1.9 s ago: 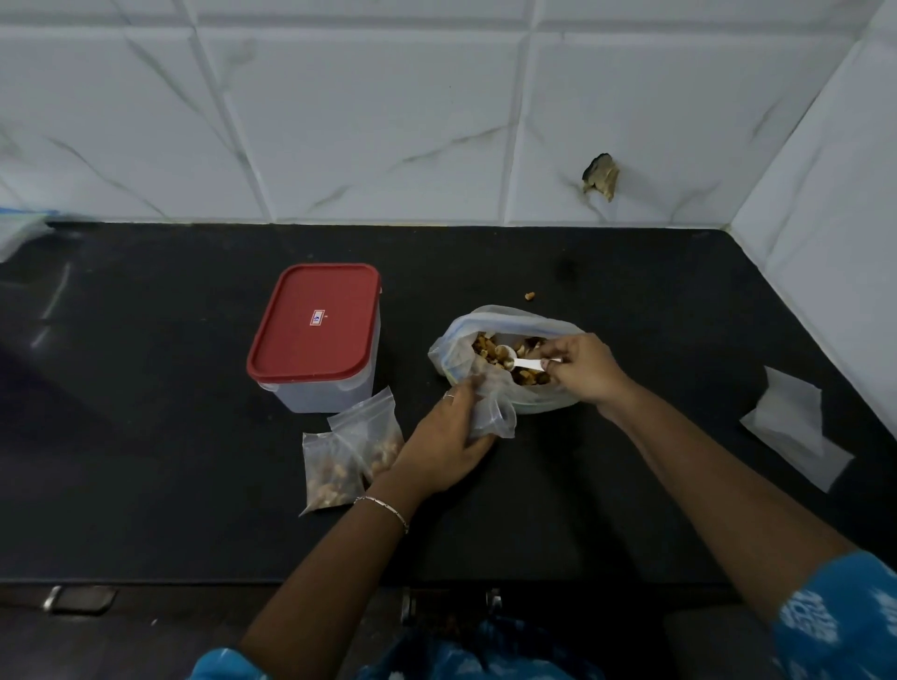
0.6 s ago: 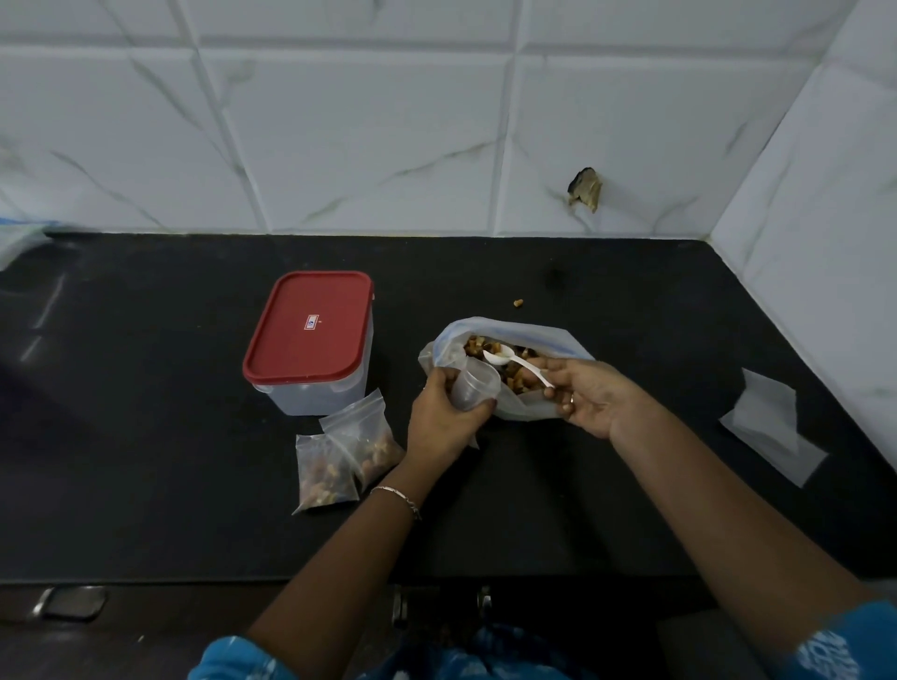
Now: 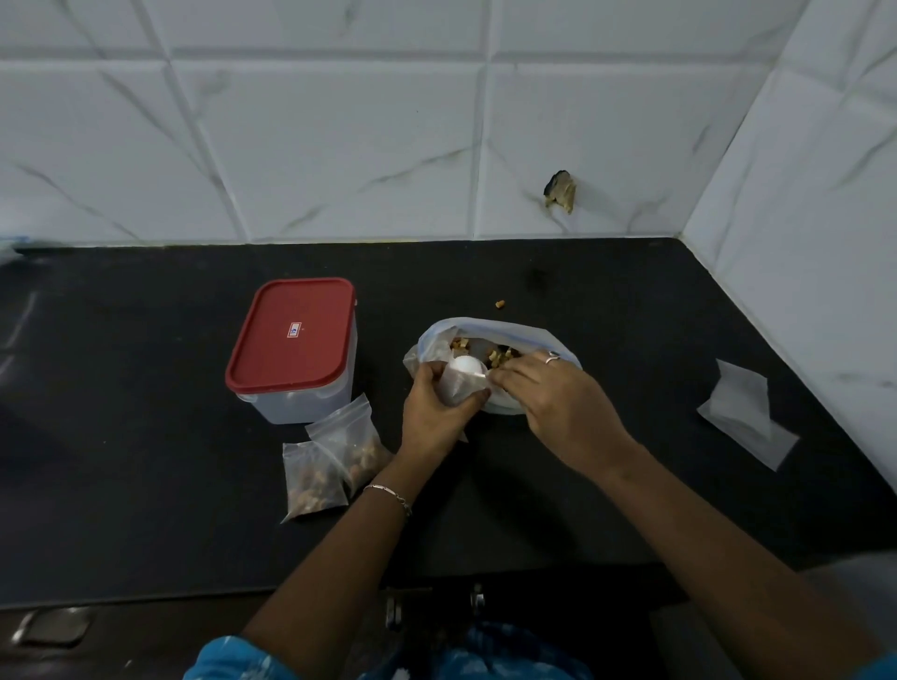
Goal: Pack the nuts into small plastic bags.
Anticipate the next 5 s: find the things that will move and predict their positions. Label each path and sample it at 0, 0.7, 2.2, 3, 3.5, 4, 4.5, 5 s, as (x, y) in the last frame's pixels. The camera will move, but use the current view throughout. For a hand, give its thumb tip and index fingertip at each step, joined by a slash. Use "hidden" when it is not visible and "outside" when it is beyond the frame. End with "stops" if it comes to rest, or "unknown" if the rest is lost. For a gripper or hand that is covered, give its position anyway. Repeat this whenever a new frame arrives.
white plastic measuring spoon: (476, 369) (483, 359) (484, 373) (476, 368) (505, 358) (474, 389) (449, 388) (485, 372)
small clear zip bag: (460, 387) (449, 393) (457, 416) (441, 413) (452, 395) (447, 399) stops
left hand: (487, 390)/(456, 362) (467, 401)/(453, 390) (477, 424)/(460, 389) (460, 412)/(446, 393) (476, 406)/(450, 377) (474, 402)/(451, 380) (474, 406)/(448, 382) (475, 405)/(456, 382)
right hand: (522, 390)/(495, 373) (504, 371)/(489, 350) (508, 376)/(493, 369) (498, 380)/(484, 372) (534, 375)/(519, 366) (505, 385)/(485, 376) (500, 408)/(476, 392) (521, 387)/(508, 369)

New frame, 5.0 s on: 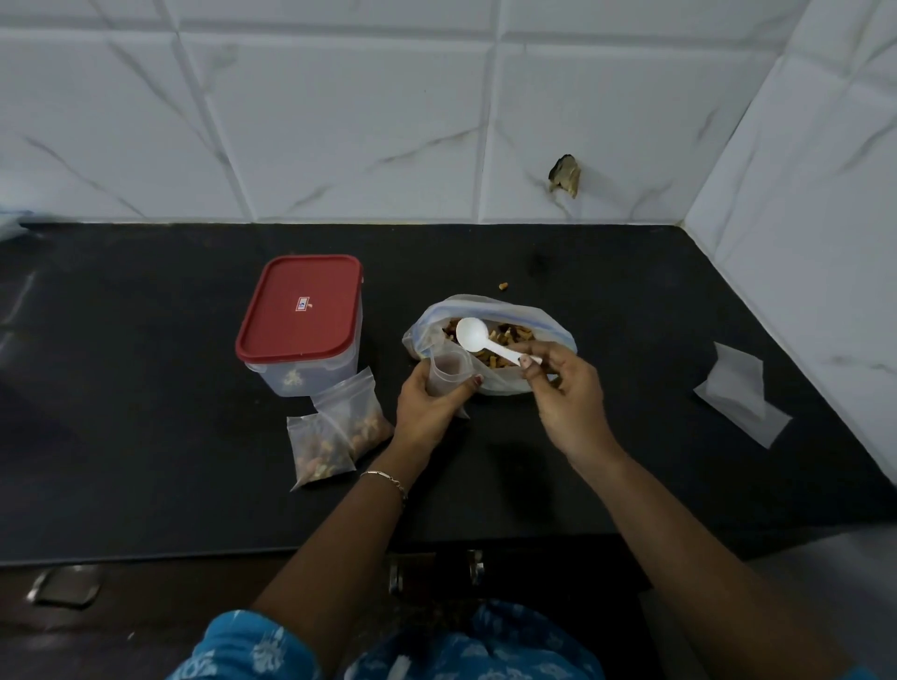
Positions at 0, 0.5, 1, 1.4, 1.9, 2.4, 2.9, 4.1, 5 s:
white plastic measuring spoon: (491, 344) (561, 363) (556, 370) (556, 377) (556, 386) stops
small clear zip bag: (448, 373) (452, 373) (456, 370) (472, 350) (456, 302) (435, 285) (427, 269) (428, 285) (371, 409)
left hand: (478, 379)/(460, 357) (480, 377)/(464, 360) (486, 374)/(470, 357) (506, 357)/(483, 333) (473, 337)/(444, 299) (417, 268)/(417, 263) (389, 234)/(391, 237) (420, 249)/(427, 252) (350, 395)/(350, 399)
right hand: (524, 360)/(513, 343) (588, 378)/(579, 368) (568, 383)/(571, 380) (488, 351)/(498, 333) (470, 300)/(468, 260) (460, 257)/(454, 238) (457, 225)/(455, 225) (433, 245)/(431, 243) (378, 403)/(385, 381)

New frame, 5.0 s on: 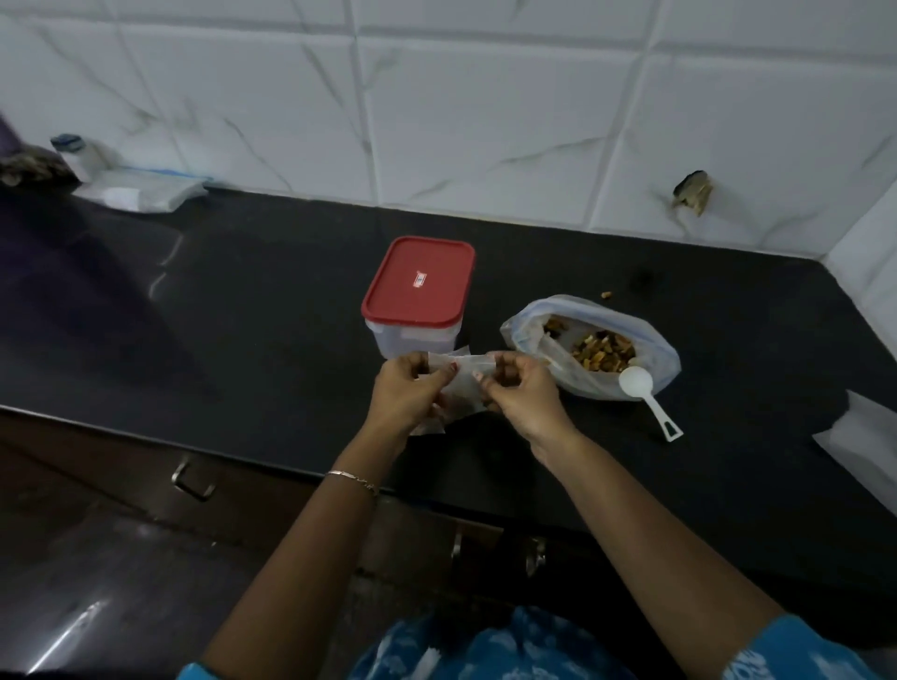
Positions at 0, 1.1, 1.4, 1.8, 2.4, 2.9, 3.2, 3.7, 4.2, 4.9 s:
small clear zip bag: (866, 432) (866, 432) (866, 432) (872, 434) (876, 436) (796, 359) (685, 341) (580, 345) (563, 338) (567, 361)
left hand: (454, 364)/(453, 368) (527, 320)/(511, 312) (686, 353)/(686, 339) (793, 438)/(792, 414) (800, 439)/(797, 422) (819, 357)/(786, 367) (661, 337)/(650, 354) (574, 333)/(558, 353) (592, 373)/(563, 283) (590, 378)/(569, 344)
right hand: (476, 377)/(485, 360) (582, 350)/(581, 346) (770, 406)/(771, 393) (881, 490)/(896, 450) outside/(896, 449) (796, 372)/(792, 368) (686, 358)/(691, 357) (602, 326)/(591, 325) (572, 350)/(564, 326) (667, 396)/(669, 386)

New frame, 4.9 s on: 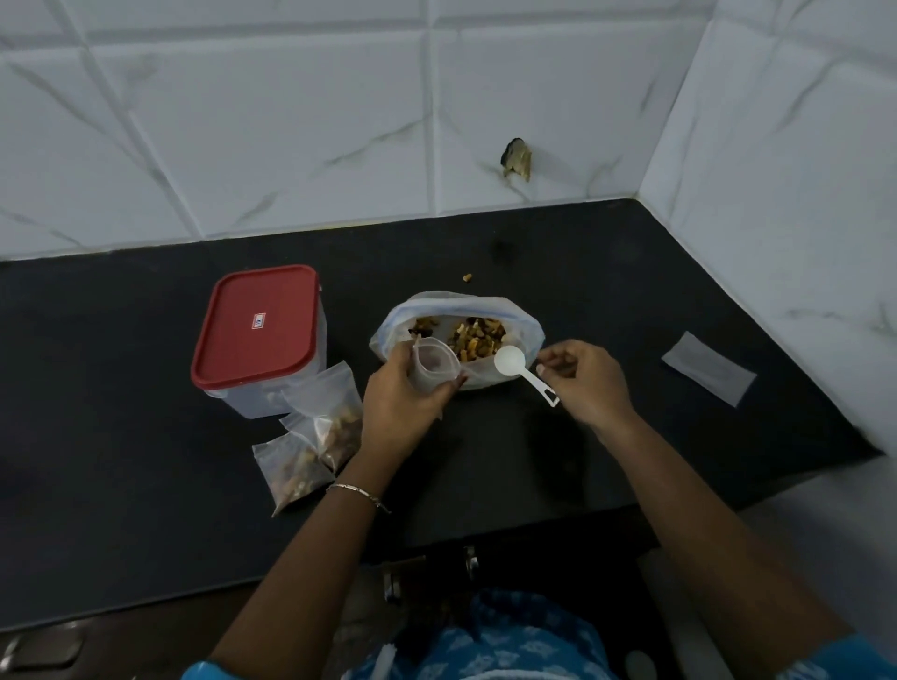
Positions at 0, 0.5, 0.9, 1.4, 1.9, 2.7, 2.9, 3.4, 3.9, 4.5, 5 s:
white plastic measuring spoon: (524, 373) (511, 344) (473, 316) (481, 319) (484, 338) (479, 341) (485, 342) (478, 351) (478, 353) (475, 346) (480, 321)
small clear zip bag: (435, 367) (434, 377) (448, 397) (454, 398) (460, 398) (461, 399) (463, 395) (446, 392) (449, 397) (433, 396) (434, 353)
left hand: (462, 377)/(434, 347) (463, 377)/(440, 361) (471, 396)/(461, 386) (475, 404)/(471, 387) (480, 404)/(476, 390) (482, 405)/(479, 390) (484, 400)/(482, 380) (462, 389)/(457, 384) (466, 393)/(465, 378) (457, 403)/(446, 384) (461, 363)/(430, 344)
right hand: (538, 368)/(538, 357) (531, 364)/(524, 362) (511, 329)/(472, 303) (505, 316)/(483, 306) (505, 334)/(487, 333) (501, 335)/(482, 337) (509, 339)/(489, 338) (503, 348)/(480, 344) (504, 351)/(474, 349) (502, 355)/(479, 347) (509, 331)/(485, 320)

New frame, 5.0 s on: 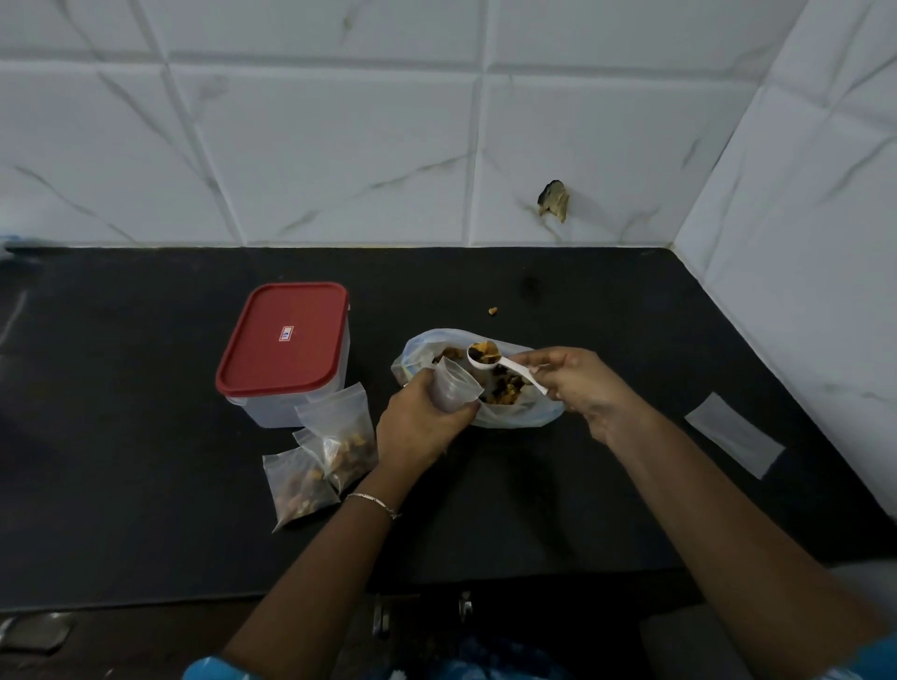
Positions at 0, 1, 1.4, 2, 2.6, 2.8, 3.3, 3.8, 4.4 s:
white plastic measuring spoon: (503, 362) (497, 358) (511, 371) (528, 376) (470, 368) (481, 384) (485, 398) (481, 400) (487, 380)
small clear zip bag: (453, 387) (458, 383) (458, 420) (458, 430) (455, 432) (454, 435) (455, 434) (452, 438) (459, 418)
left hand: (479, 400)/(449, 376) (487, 389)/(465, 374) (482, 424)/(464, 411) (474, 441)/(465, 413) (471, 442)/(463, 415) (471, 445)/(461, 416) (472, 445)/(464, 418) (472, 445)/(469, 423) (478, 427)/(471, 408)
right hand: (531, 373)/(508, 360) (533, 359)/(523, 350) (546, 401)/(523, 380) (554, 375)/(537, 360) (502, 382)/(477, 366) (511, 384)/(490, 378) (514, 401)/(497, 397) (511, 408)/(490, 400) (518, 389)/(498, 382)

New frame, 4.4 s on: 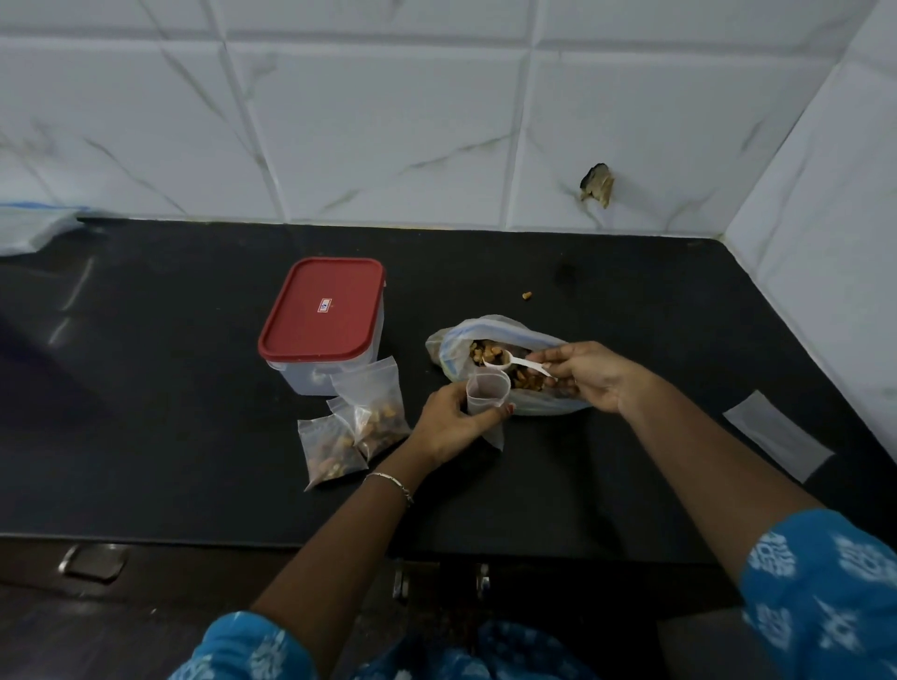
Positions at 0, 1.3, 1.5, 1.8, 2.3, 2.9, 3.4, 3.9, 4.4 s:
white plastic measuring spoon: (517, 362) (498, 376) (506, 369) (541, 355) (591, 345) (589, 336) hidden hidden hidden
small clear zip bag: (488, 397) (486, 392) (491, 388) (510, 386) (522, 368) (526, 368) (506, 361) (478, 326) (470, 311)
large plastic bag of nuts: (506, 365) (527, 331) stops
left hand: (506, 407)/(500, 389) (505, 387)/(487, 373) (509, 386)/(494, 375) (525, 385)/(515, 379) (539, 363)/(528, 357) (546, 372)/(532, 359) (527, 385)/(508, 343) (482, 362)/(471, 331) (434, 280)/(442, 279)
right hand: (549, 373)/(528, 364) (533, 386)/(518, 392) (545, 381)/(526, 379) (573, 372)/(572, 354) (618, 362)/(617, 349) (602, 348)/(613, 326) (530, 345)/(523, 339) (516, 291)/(538, 267) (496, 283)/(512, 258)

